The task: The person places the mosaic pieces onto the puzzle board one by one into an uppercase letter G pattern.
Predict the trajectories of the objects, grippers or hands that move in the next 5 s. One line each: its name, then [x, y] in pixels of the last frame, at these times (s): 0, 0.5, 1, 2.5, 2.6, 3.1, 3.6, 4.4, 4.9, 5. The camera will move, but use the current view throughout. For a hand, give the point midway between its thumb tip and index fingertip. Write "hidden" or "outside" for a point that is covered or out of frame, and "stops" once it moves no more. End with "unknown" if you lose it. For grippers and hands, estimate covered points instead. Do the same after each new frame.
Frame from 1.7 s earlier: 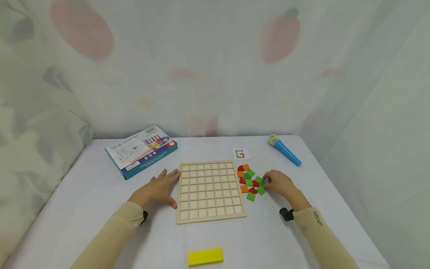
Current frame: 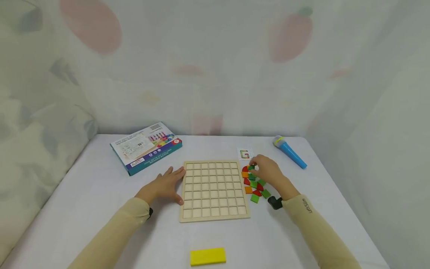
dark green quarter-circle tile: [251, 167] [203, 169] [197, 173] stops
light green square tile: [261, 182] [261, 182] [261, 182] hidden [261, 180] [262, 180] [261, 178] [210, 170] [205, 172] [205, 172]
right hand: [245, 171] [197, 171] [191, 174] [252, 178] [255, 181] [256, 184] [255, 180] [205, 171] [200, 174] [199, 174]

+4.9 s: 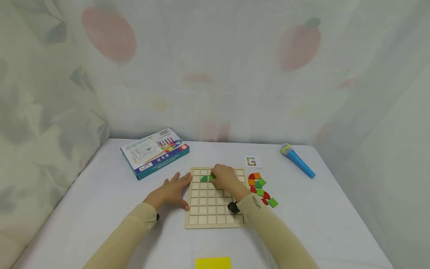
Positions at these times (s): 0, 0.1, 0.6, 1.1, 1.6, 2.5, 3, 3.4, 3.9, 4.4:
orange square tile: [257, 176] [257, 176] [257, 176] [257, 176] [257, 176] [257, 176] [257, 175] [257, 175] [258, 171] [237, 169]
right hand: [206, 179] [206, 179] [204, 179] [210, 178] [230, 177] [256, 178] [255, 176] [252, 176] [251, 174] [231, 172]

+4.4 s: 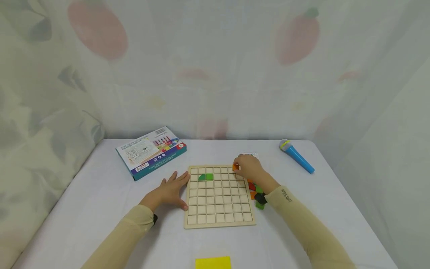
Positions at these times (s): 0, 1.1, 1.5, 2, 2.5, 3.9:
orange square tile: [236, 167] [217, 176] stops
dark green quarter-circle tile: [257, 183] [257, 183] [257, 182] [257, 182] [258, 179] [225, 173]
right hand: [230, 170] [210, 179] [224, 173] [251, 179] [250, 182] [219, 176]

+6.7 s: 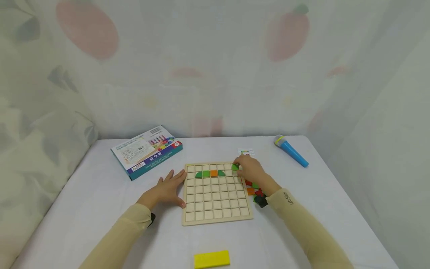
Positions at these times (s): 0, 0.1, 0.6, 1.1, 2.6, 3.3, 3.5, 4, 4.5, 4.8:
light green square tile: [235, 167] [226, 169] [199, 179] stops
orange square tile: hidden hidden [247, 175] [247, 175] [246, 175] [247, 177] [248, 175] [222, 174] [200, 188] [199, 189]
right hand: [230, 170] [221, 171] [195, 181] [194, 183] [242, 175] [243, 178] [244, 177] [218, 177] [197, 190] [195, 192]

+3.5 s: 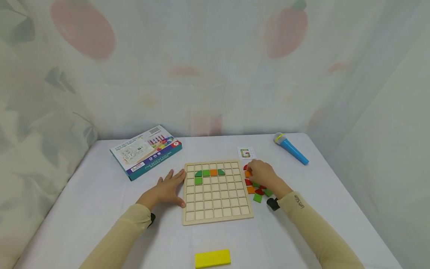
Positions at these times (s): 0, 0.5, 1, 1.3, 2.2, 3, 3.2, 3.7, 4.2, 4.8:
orange square tile: [247, 173] [221, 174] [200, 187] stops
light green square tile: [255, 185] [255, 185] [255, 185] [255, 185] hidden [257, 182] [255, 177] [216, 180] [200, 195] [199, 196]
right hand: [243, 176] [217, 176] [197, 190] [195, 191] [238, 180] [251, 184] [248, 180] [211, 182] [195, 197] [193, 198]

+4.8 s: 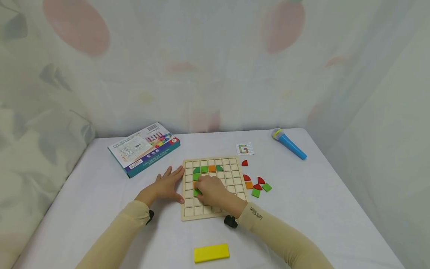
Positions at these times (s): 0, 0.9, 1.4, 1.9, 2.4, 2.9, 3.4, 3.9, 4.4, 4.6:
right hand: [192, 194] [206, 188] [224, 184] [247, 180] [255, 180] [253, 181] [253, 179] [250, 179] stops

